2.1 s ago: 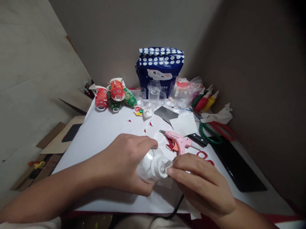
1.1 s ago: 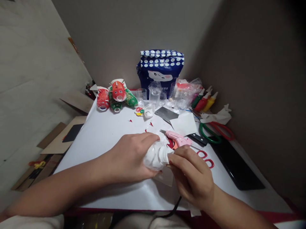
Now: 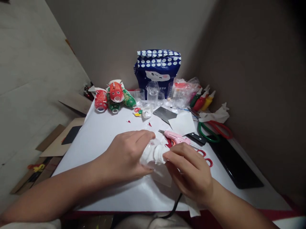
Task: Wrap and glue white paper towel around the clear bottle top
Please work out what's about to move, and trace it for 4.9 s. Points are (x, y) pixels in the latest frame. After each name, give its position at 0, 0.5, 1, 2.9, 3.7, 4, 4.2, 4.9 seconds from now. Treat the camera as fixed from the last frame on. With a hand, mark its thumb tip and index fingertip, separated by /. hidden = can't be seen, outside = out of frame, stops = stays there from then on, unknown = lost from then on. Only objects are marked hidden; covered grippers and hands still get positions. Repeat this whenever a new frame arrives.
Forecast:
clear plastic bottle with white paper towel on its neck: (148, 154) (145, 148) (135, 142) (129, 131) (130, 132) (133, 134) (134, 135) (135, 134)
pink hot glue gun: (178, 139) (178, 139) (176, 143) (187, 135) (200, 140) (194, 154) (192, 156) (183, 155)
left hand: (153, 157)/(156, 139) (154, 157)/(149, 135) (148, 148)/(141, 126) (141, 136)/(132, 116) (142, 136)/(134, 118) (142, 137)/(135, 121) (143, 137)/(136, 123) (144, 136)/(137, 123)
right hand: (170, 162)/(162, 157) (185, 148)/(185, 150) (179, 140)/(182, 149) (186, 145)/(176, 141) (188, 149)/(182, 150) (181, 160)/(177, 149) (182, 162)/(174, 149) (183, 164)/(172, 149)

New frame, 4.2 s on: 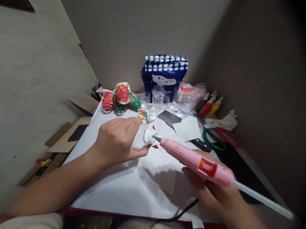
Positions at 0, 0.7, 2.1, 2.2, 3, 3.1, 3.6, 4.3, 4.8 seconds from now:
clear plastic bottle with white paper towel on its neck: (139, 137) (141, 136) (141, 137) (141, 137) (142, 137) (142, 137) (141, 137) (135, 137) (135, 147)
pink hot glue gun: (197, 163) (187, 161) (186, 160) (186, 160) (186, 161) (186, 161) (186, 160) (187, 142) (177, 150)
left hand: (148, 140)/(142, 125) (148, 139)/(143, 125) (148, 139)/(143, 126) (147, 140)/(143, 126) (147, 139)/(144, 126) (147, 139)/(144, 126) (147, 140)/(144, 126) (144, 140)/(141, 123) (145, 152)/(144, 131)
right hand: (186, 168)/(178, 154) (187, 170)/(177, 154) (188, 169)/(179, 157) (188, 169)/(179, 158) (188, 169)/(179, 162) (188, 169)/(179, 161) (188, 169)/(179, 160) (186, 141)/(184, 155) (176, 149)/(182, 163)

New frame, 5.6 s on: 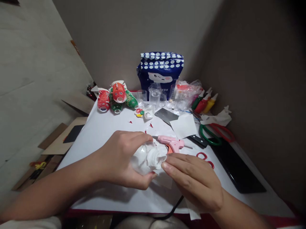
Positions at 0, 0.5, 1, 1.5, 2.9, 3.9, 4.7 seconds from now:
clear plastic bottle with white paper towel on its neck: (142, 158) (144, 166) (147, 166) (152, 159) (141, 153) (135, 140) (134, 134)
pink hot glue gun: (173, 143) (173, 143) (173, 143) (173, 143) (173, 143) (173, 147) (187, 131)
left hand: (150, 171)/(153, 145) (151, 180)/(155, 157) (154, 186)/(162, 153) (164, 179)/(164, 143) (158, 158)/(154, 149) (150, 148)/(142, 125) (147, 143)/(139, 120)
right hand: (175, 175)/(163, 168) (174, 181)/(161, 173) (172, 177)/(161, 173) (175, 167)/(166, 166) (167, 164)/(160, 166) (174, 152)/(181, 149) (186, 144)/(180, 138)

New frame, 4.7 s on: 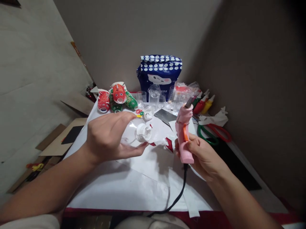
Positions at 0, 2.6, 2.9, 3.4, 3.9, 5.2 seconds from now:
clear plastic bottle with white paper towel on its neck: (133, 132) (136, 140) (140, 141) stops
pink hot glue gun: (184, 130) (205, 164) (195, 167) (191, 170) (189, 169) (186, 168)
left hand: (146, 141)/(138, 118) (146, 146)/(143, 125) (148, 147)/(146, 128) (149, 145)/(146, 128) (149, 145)/(146, 127) (149, 146)/(147, 129)
right hand: (183, 142)/(178, 137) (211, 189)/(176, 167) (189, 197)/(164, 153) (173, 187)/(176, 181) (176, 180)/(180, 184) (177, 179)/(180, 189)

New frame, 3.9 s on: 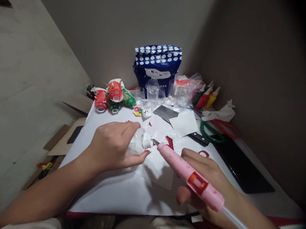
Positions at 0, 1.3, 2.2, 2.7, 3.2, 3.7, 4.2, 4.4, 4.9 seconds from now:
clear plastic bottle with white paper towel on its neck: (136, 142) (137, 144) (136, 144) (137, 144) (131, 142) (124, 149) (130, 162) (133, 168) (137, 174)
pink hot glue gun: (189, 176) (186, 174) (187, 175) (187, 176) (204, 157) (170, 142) (170, 147) (170, 144) (170, 144)
left hand: (145, 147)/(141, 128) (146, 148)/(142, 131) (145, 149)/(142, 131) (145, 149)/(141, 132) (141, 148)/(138, 127) (136, 158)/(132, 132) (141, 170)/(142, 143) (143, 180)/(148, 148) (146, 190)/(156, 157)
right hand: (175, 187)/(179, 192) (177, 185)/(180, 196) (177, 191)/(178, 189) (176, 193)/(175, 188) (194, 166)/(175, 148) (166, 140)/(168, 147) (176, 143)/(180, 153) (175, 169)/(165, 167) (179, 189)/(164, 182)

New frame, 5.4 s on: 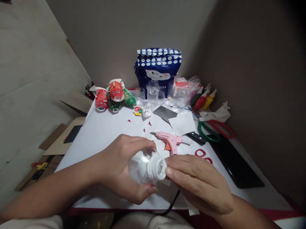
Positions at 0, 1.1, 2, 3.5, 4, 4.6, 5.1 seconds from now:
clear plastic bottle with white paper towel on its neck: (142, 167) (144, 171) (142, 169) (138, 172) (138, 173) (130, 167) (129, 171)
left hand: (150, 182)/(159, 154) (152, 188)/(171, 158) (149, 183)/(161, 158) (151, 187)/(165, 161) (144, 181)/(173, 141) (128, 154)/(152, 137) (131, 164)/(156, 142)
right hand: (177, 179)/(166, 171) (174, 182)/(158, 177) (185, 181)/(170, 179) (155, 202)/(171, 177) (183, 146)/(181, 162) (232, 119)/(226, 120) (172, 152)/(170, 157)

